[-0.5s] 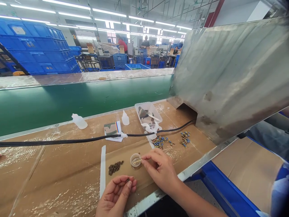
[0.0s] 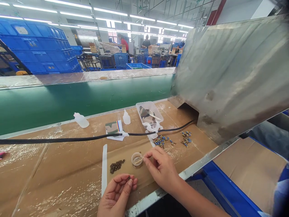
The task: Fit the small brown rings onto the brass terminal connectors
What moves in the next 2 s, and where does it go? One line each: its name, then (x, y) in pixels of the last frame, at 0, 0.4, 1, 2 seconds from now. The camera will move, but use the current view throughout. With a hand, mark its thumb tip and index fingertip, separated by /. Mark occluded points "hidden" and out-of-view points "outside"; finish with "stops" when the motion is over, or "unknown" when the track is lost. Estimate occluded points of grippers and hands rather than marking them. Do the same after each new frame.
thin wooden toothpick: (140, 160) (137, 173) (136, 175) (140, 159)
right hand: (147, 158)/(145, 161) (147, 166)/(146, 171) (144, 171)/(142, 174) (145, 157)/(144, 161)

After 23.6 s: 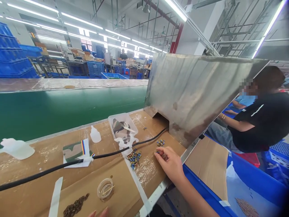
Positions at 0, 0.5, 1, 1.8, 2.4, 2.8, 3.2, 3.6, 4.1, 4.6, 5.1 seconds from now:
thin wooden toothpick: (108, 190) (108, 190) (108, 190) (108, 190) (108, 190) (108, 190) (108, 190) (110, 191) (106, 193) (105, 195) (104, 197)
right hand: (157, 153)/(156, 152) (146, 140)/(144, 142) (133, 182)/(132, 185) (133, 181)/(132, 185) (133, 181)/(132, 184) (133, 182)/(131, 184) (133, 182)/(132, 184) (121, 187)/(118, 183) (116, 186)/(112, 186) (114, 189)/(111, 192) (112, 189)/(111, 192)

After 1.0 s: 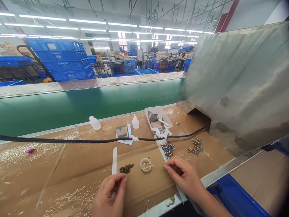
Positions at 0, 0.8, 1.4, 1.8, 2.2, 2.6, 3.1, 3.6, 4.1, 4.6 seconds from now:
left hand: (126, 179)/(126, 179) (126, 172)/(126, 173) (141, 184)/(138, 179) (142, 185)/(139, 180) (142, 185)/(140, 180) (142, 187)/(140, 180) (142, 186)/(140, 179) (142, 186)/(141, 181) (141, 185)/(140, 182) (144, 186)/(142, 181)
right hand: (168, 166)/(166, 169) (168, 166)/(166, 168) (167, 166)/(166, 168) (167, 166)/(166, 168) (168, 167)/(166, 168) (158, 166)/(156, 162) (154, 164)/(151, 163) (153, 166)/(150, 167) (151, 165)/(150, 167) (149, 166)/(150, 168)

